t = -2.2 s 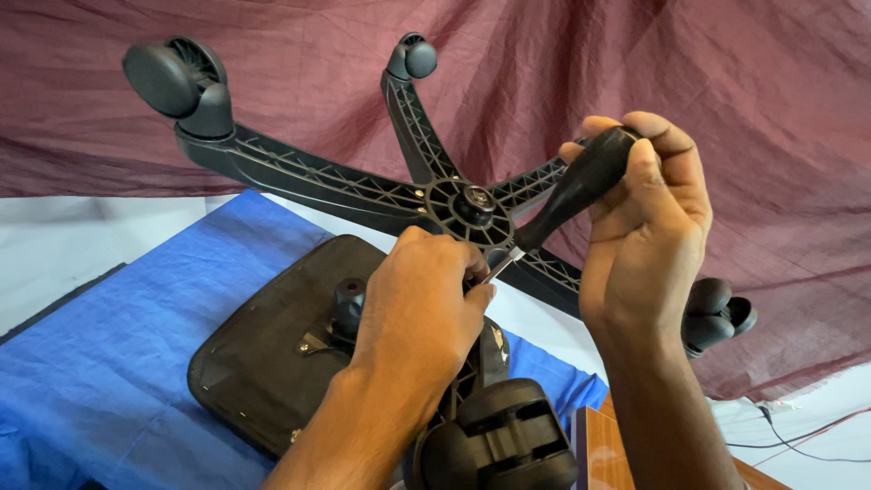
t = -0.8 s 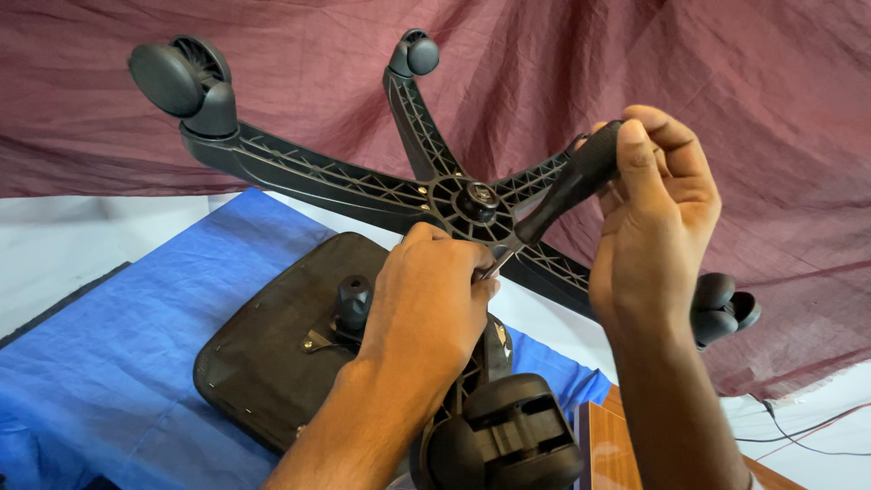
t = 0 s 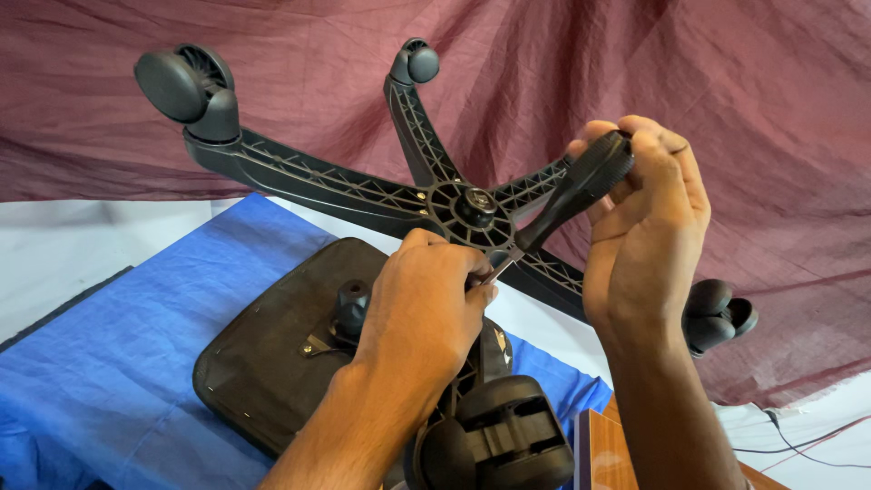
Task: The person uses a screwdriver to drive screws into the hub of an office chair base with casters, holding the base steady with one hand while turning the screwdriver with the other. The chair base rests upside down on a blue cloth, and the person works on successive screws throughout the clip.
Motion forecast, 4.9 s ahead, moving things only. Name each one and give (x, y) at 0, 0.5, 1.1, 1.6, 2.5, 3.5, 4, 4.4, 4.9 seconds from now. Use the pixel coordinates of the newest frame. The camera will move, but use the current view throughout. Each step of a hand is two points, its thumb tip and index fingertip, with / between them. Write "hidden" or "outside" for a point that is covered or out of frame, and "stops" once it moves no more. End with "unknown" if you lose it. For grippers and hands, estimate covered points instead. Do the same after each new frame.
left hand: (494, 288)/(487, 277) (489, 287)/(488, 275) (489, 286)/(487, 278) (488, 284)/(488, 277) (491, 289)/(476, 283) (491, 299)/(487, 283) (491, 299)/(481, 293) stops
right hand: (653, 148)/(636, 135) (643, 152)/(630, 136) (628, 137)/(628, 131) (627, 139)/(629, 130) (619, 155)/(631, 128) (634, 159)/(633, 131) (658, 163)/(644, 139) (639, 144)/(642, 125) (640, 135)/(636, 137)

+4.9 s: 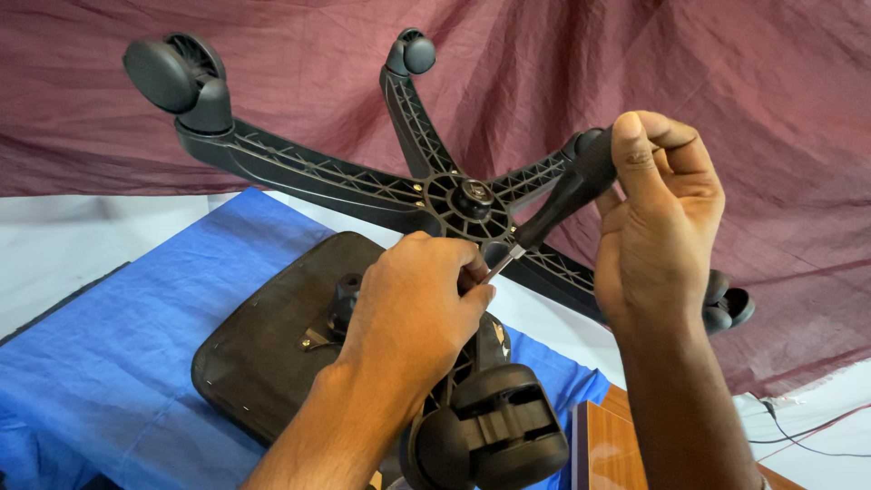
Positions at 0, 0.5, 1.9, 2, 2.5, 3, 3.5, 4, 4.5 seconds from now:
black-handled screwdriver: (559, 203) (560, 206) (592, 202) (592, 198) (607, 208) (604, 207) (607, 207) (654, 188) (607, 207)
black five-leg chair base with casters: (467, 208) (468, 210) (519, 208) (526, 207) (527, 212) (522, 213) (519, 214) (514, 215) (507, 210)
left hand: (490, 292)/(483, 284) (494, 293)/(486, 282) (515, 293)/(508, 276) (519, 292)/(516, 270) (519, 301)/(510, 284) (513, 303)/(505, 288) (512, 302)/(504, 287) (558, 299)/(537, 270) (529, 304)/(525, 276)
right hand: (638, 122)/(634, 123) (633, 126)/(628, 123) (687, 139)/(677, 111) (686, 145)/(678, 115) (713, 147)/(695, 126) (706, 154)/(688, 134) (712, 148)/(699, 136) (770, 110)/(766, 96) (706, 145)/(697, 120)

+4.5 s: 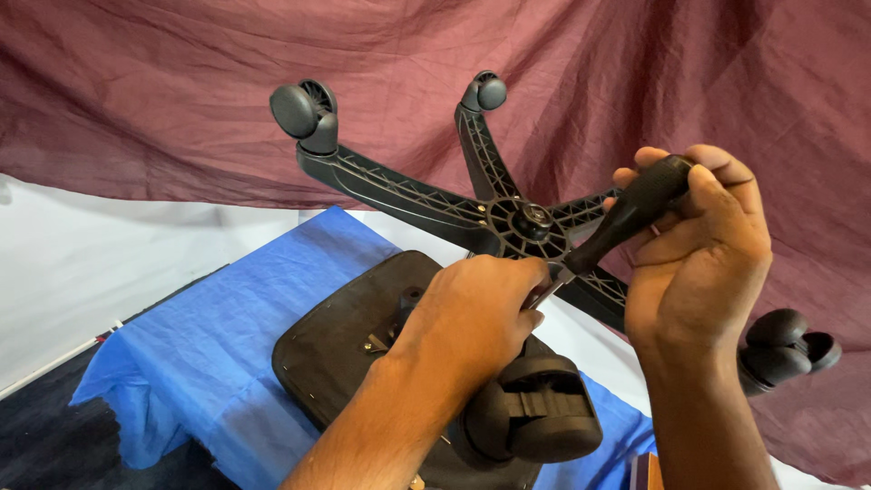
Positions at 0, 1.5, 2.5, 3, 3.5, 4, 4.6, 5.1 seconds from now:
black-handled screwdriver: (615, 229) (610, 225) (640, 198) (594, 222) (582, 221) stops
black five-leg chair base with casters: (525, 227) (520, 223) (527, 227) (517, 228) (503, 225) stops
left hand: (540, 312)/(538, 288) (535, 312)/(525, 306) (544, 292)/(553, 280) (516, 305)/(516, 307) (497, 308)/(493, 319) (504, 303)/(492, 311) (502, 313)/(496, 310) (501, 317)/(498, 309)
right hand: (707, 176)/(699, 153) (688, 172)/(689, 167) (716, 145)/(728, 125) (675, 166)/(673, 132) (678, 158)/(666, 134) (660, 149)/(648, 125) (665, 161)/(647, 130) (668, 149)/(650, 127)

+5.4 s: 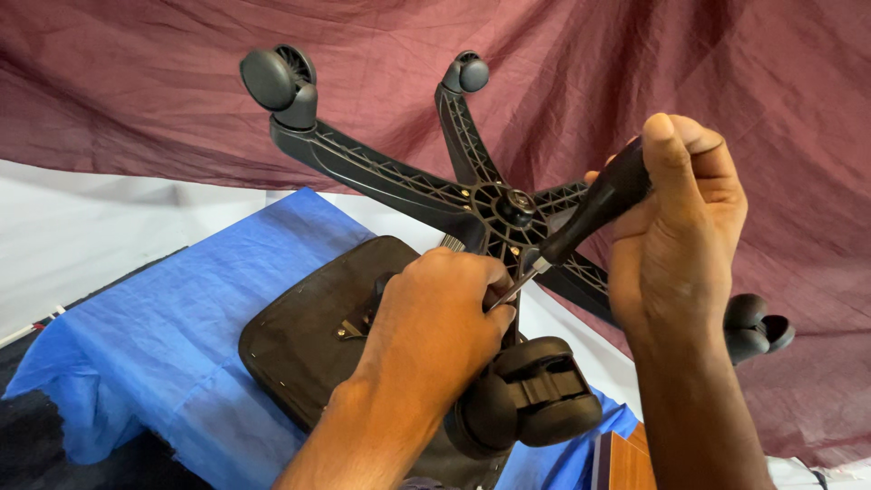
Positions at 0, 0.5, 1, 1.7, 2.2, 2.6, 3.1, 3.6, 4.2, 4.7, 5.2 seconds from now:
black-handled screwdriver: (587, 218) (588, 215) (579, 206) (644, 206) (648, 208) (634, 225) (625, 221) (592, 215) (591, 231) stops
black five-leg chair base with casters: (509, 215) (508, 215) (512, 214) (518, 212) (519, 214) (526, 211) (525, 209) (501, 205) (476, 199) (505, 210) (508, 211)
left hand: (507, 308)/(505, 296) (504, 301)/(502, 293) (510, 300)/(505, 293) (558, 309)/(534, 295) (566, 313)/(544, 297) (547, 312)/(540, 295) (546, 317)/(533, 305) (532, 307)/(512, 303) (507, 315)/(492, 311) (526, 317)/(521, 313) (528, 318)/(509, 317)
right hand: (669, 126)/(656, 133) (667, 130)/(663, 143) (661, 124)/(660, 110) (755, 142)/(736, 125) (751, 150)/(731, 137) (725, 162)/(722, 150) (724, 158)/(701, 142) (668, 140)/(662, 135) (689, 167)/(666, 158) (678, 165)/(663, 155) (673, 176)/(672, 153)

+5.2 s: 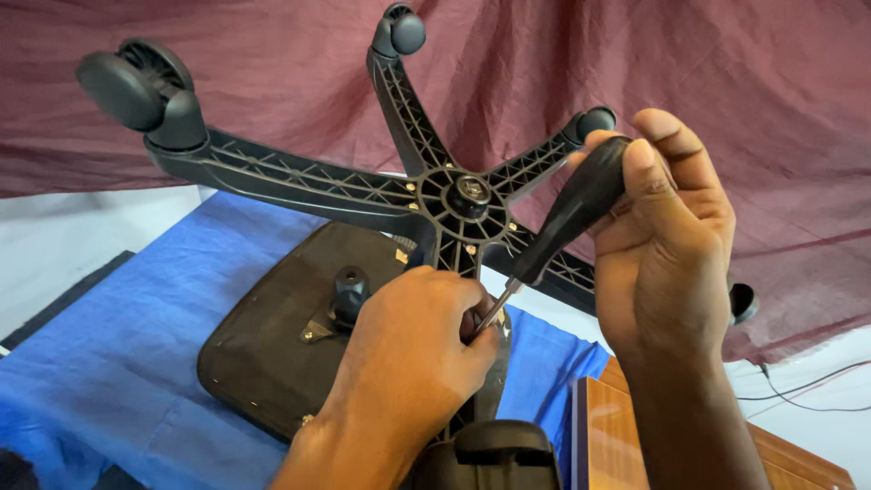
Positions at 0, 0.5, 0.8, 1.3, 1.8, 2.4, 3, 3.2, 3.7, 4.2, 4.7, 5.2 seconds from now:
black-handled screwdriver: (561, 226) (556, 230) (554, 231) (557, 231) (551, 235) (550, 237) (544, 232) (544, 227) (584, 194) (561, 214) (549, 219) (550, 221)
left hand: (496, 328)/(475, 328) (489, 330)/(471, 333) (490, 331)/(469, 332) (484, 343)/(470, 336) (487, 339)/(471, 337) (490, 336)/(477, 329) (480, 334)/(481, 325) (484, 332)/(475, 322) (497, 308)/(476, 297) (489, 311)/(474, 304) stops
right hand: (650, 157)/(647, 127) (620, 154)/(620, 157) (642, 168)/(618, 146) (644, 163)/(625, 141) (643, 169)/(616, 146) (652, 168)/(624, 153) (618, 149)/(607, 130) (617, 160)/(605, 131) (648, 139)/(677, 92) (630, 164)/(642, 115) (637, 165)/(622, 135) (649, 171)/(618, 140)

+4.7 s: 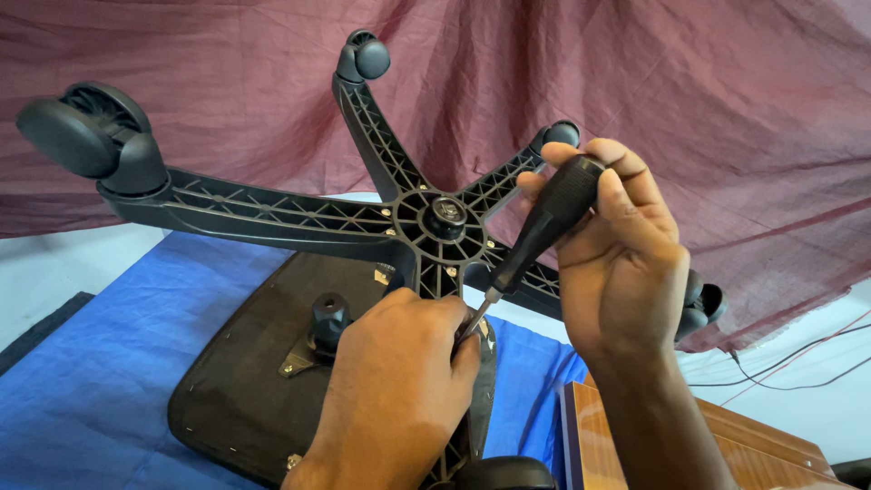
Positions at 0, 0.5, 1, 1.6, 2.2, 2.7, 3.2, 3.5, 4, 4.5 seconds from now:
black-handled screwdriver: (533, 240) (534, 241) (534, 241) (534, 245) (554, 220) (534, 243) (534, 242) (535, 239) (561, 213) (531, 229)
left hand: (477, 337)/(467, 330) (475, 338)/(463, 331) (470, 339)/(462, 342) (466, 348)/(454, 340) (469, 323)/(466, 306) (473, 332)/(459, 337) (459, 339)/(459, 339) (459, 340)/(466, 334) (487, 315)/(469, 301) (472, 316)/(461, 312)
right hand: (615, 184)/(598, 155) (626, 189)/(594, 160) (622, 182)/(593, 157) (610, 166)/(599, 157) (611, 178)/(641, 122) (592, 172)/(598, 157) (595, 171)/(605, 163) (621, 188)/(610, 157) (640, 159)/(648, 122) (601, 163)/(595, 160)

